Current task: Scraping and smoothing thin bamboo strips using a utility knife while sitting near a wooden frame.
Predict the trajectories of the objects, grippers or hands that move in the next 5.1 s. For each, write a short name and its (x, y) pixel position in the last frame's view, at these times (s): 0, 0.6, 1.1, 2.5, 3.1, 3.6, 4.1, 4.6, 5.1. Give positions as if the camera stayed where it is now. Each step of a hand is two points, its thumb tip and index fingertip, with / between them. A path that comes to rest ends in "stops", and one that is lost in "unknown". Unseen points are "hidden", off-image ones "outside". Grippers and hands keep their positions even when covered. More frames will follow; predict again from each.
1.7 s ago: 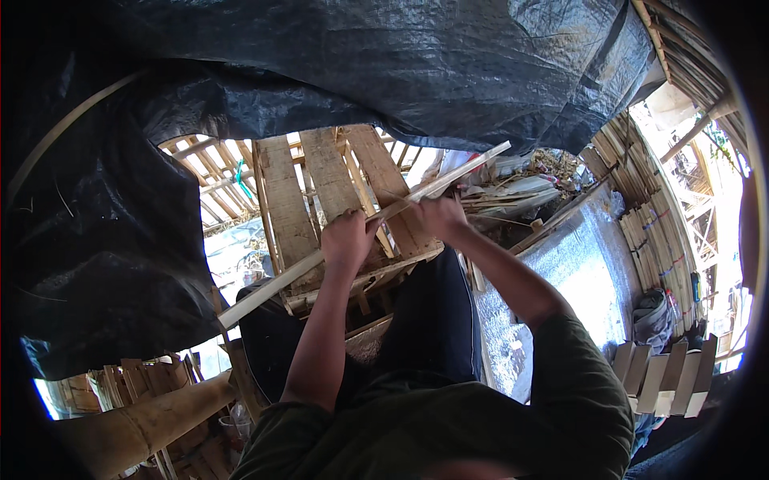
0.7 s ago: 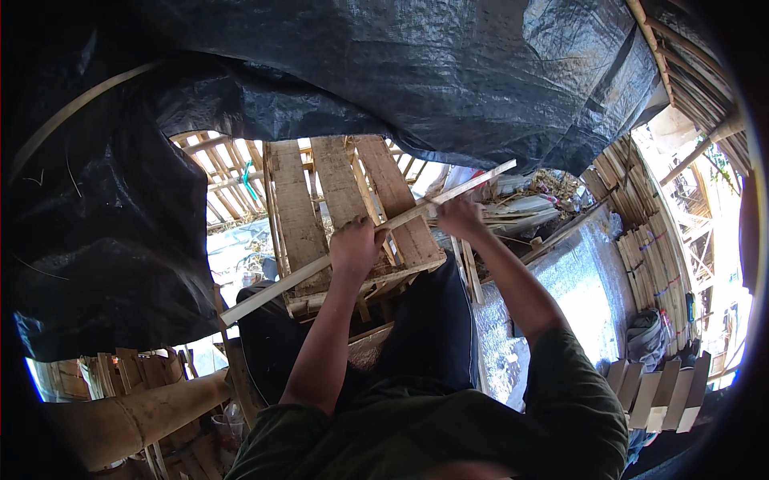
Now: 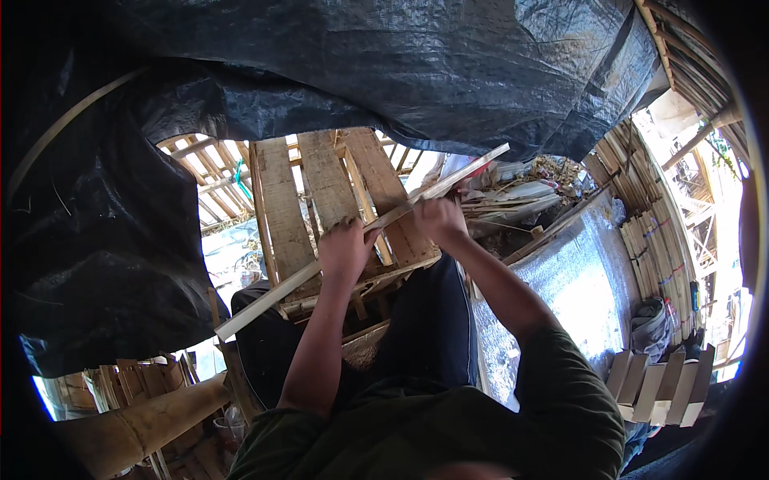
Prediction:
utility knife: (411, 203) (421, 197) (452, 184) (432, 195) (419, 202) (420, 203) (420, 196) (422, 198) (444, 182)
right hand: (431, 195)/(438, 206) (429, 196)/(436, 206) (449, 185)/(455, 198) (446, 197)/(452, 199) (436, 205)/(444, 204) (418, 210)/(431, 210) (423, 201)/(436, 205) (439, 203)/(440, 201) (442, 192)/(445, 189)

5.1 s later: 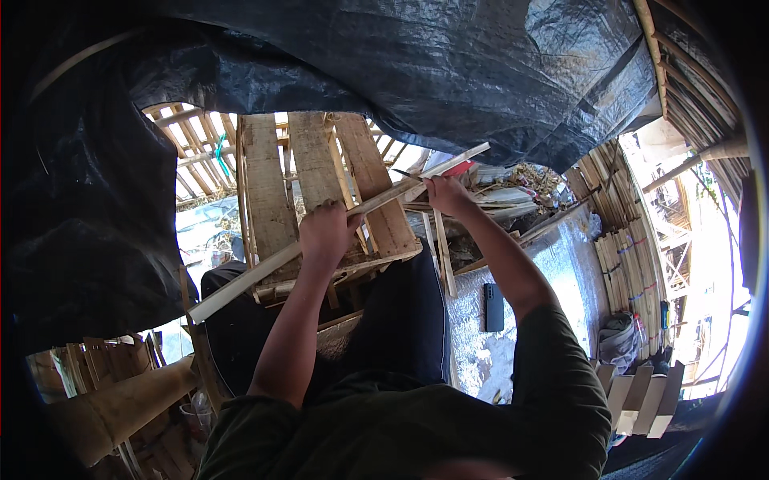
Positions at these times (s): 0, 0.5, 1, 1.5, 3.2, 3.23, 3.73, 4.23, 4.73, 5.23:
utility knife: (417, 178) (413, 189) (419, 175) (416, 179) (413, 178) (430, 171) (447, 157) (430, 171) (454, 160) (429, 175)
right hand: (414, 187)/(417, 186) (413, 191)/(424, 189) (420, 184)/(431, 186) (413, 187)/(416, 185) (437, 180)/(443, 179) (436, 180)/(443, 179) (448, 173)/(449, 171) (437, 186)/(438, 177) (449, 174)/(450, 171) (440, 183)/(447, 188)

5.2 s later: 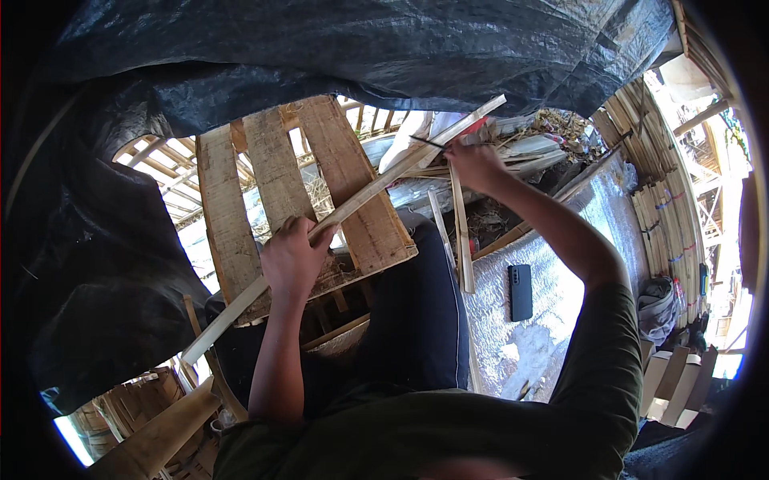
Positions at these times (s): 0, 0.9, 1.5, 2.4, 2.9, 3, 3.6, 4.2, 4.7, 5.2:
utility knife: (436, 145) (375, 194) (410, 162) (414, 158) (412, 165) (436, 149) (417, 164) (387, 166) (446, 135) (472, 126)
left hand: (333, 228)/(308, 233) (339, 220)/(313, 225) (343, 219)/(317, 223) (343, 221)/(320, 224) (340, 224)/(317, 225) (343, 221)/(321, 223) (338, 223)/(315, 230) (329, 225)/(307, 230) (339, 220)/(315, 227) (338, 223)/(315, 227)
right hand: (450, 153)/(461, 158) (383, 199)/(400, 195) (412, 175)/(428, 178) (414, 170)/(424, 166) (425, 166)/(429, 163) (434, 161)/(446, 158) (415, 169)/(429, 165) (401, 172)/(415, 165) (445, 143)/(453, 145) (467, 129)/(470, 127)

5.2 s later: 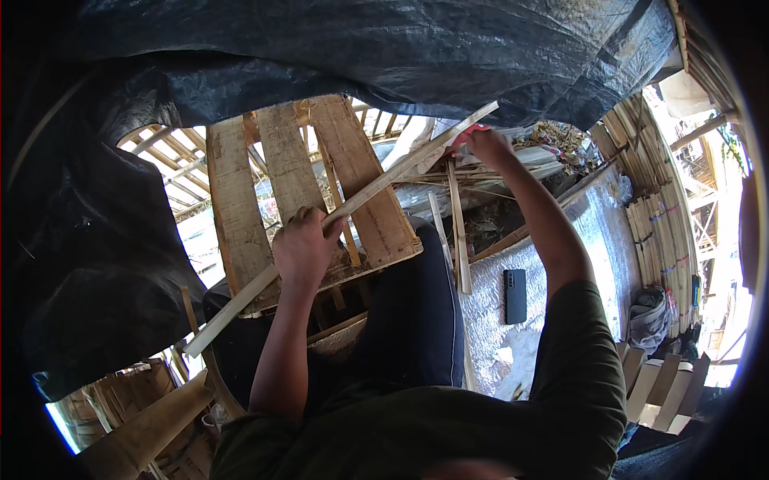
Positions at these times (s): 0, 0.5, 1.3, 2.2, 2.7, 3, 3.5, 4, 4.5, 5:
long pale bamboo strip: (339, 214) (339, 213) (334, 215) (340, 212) (337, 212) (334, 212) (333, 210) (331, 208) (322, 224) (309, 244)
utility knife: (469, 134) (462, 130) (396, 177) (486, 144) (464, 170) (432, 234) (412, 244) (410, 239) stops
left hand: (341, 221)/(317, 225) (337, 222)/(317, 226) (334, 222)/(312, 227) (338, 220)/(317, 225) (333, 221)/(312, 227) (333, 220)/(312, 225) (334, 215)/(314, 219) (335, 214)/(316, 211) (326, 226)/(314, 220) (290, 267)/(278, 264)
right hand: (464, 137)/(467, 135) (466, 137)/(466, 136) (410, 185)/(415, 176) (504, 138)/(508, 143) (471, 177)/(468, 196) (434, 239)/(425, 253) (402, 240)/(411, 253) stops

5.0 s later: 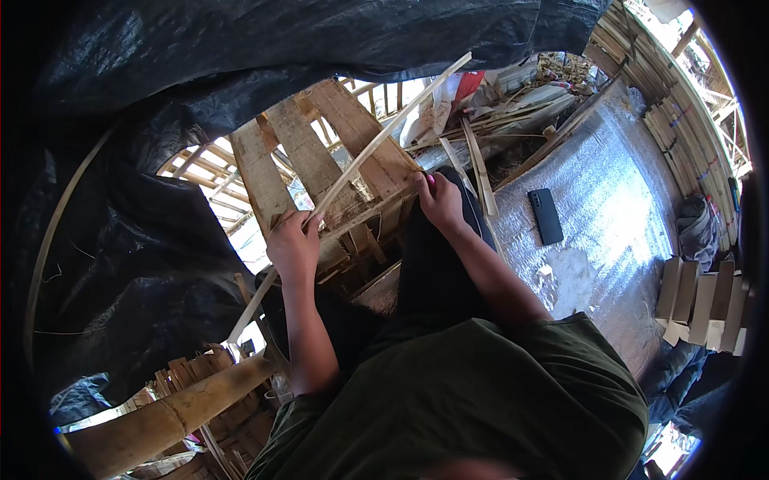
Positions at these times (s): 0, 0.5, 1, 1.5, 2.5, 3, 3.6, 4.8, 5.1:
utility knife: (423, 173) (425, 175) (426, 172) (347, 173) (348, 170) (340, 177) (359, 164) (357, 177) (356, 170)
left hand: (318, 216)/(308, 217) (320, 215)/(314, 211) (336, 196)/(328, 200) (329, 198)/(327, 195) (340, 192)/(335, 196) stops
right hand: (416, 175)/(431, 189) (416, 175)/(430, 190) (426, 171)/(435, 187) (348, 163)/(373, 175) (357, 167)/(380, 179) (347, 181)/(370, 187) (363, 161)/(381, 164) (369, 168)/(389, 174) (370, 161)/(389, 168)

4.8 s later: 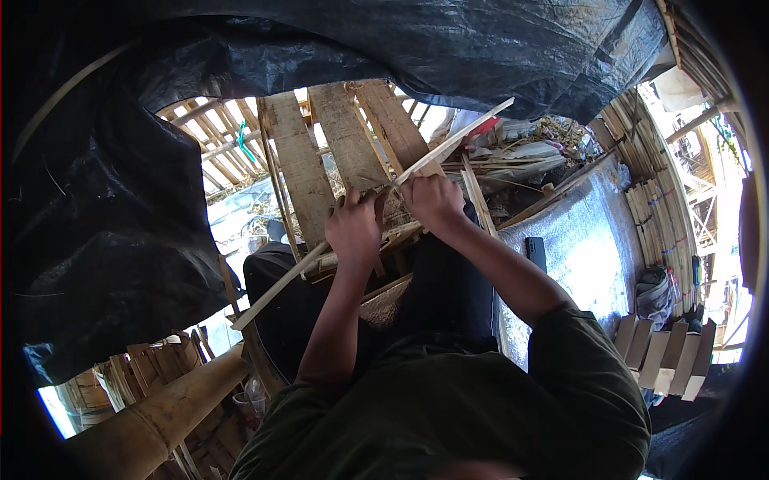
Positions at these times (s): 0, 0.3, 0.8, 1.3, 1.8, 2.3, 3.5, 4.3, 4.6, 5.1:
long pale bamboo strip: (375, 202) (373, 201) (381, 196) (376, 196) (381, 192) (381, 188) (387, 183) (387, 184) (384, 185) (394, 184)
utility knife: (393, 185) (392, 178) (455, 147) (437, 145) (424, 156) (430, 144) (447, 131) (453, 128) (454, 130) (488, 117)
right hand: (409, 179)/(423, 191) (412, 174)/(423, 185) (456, 145)/(463, 155) (443, 146)/(451, 152) (439, 154)/(447, 159) (436, 138)/(447, 153) (456, 128)/(465, 134) (462, 130)/(469, 140) (464, 126)/(470, 133) (487, 113)/(488, 129)

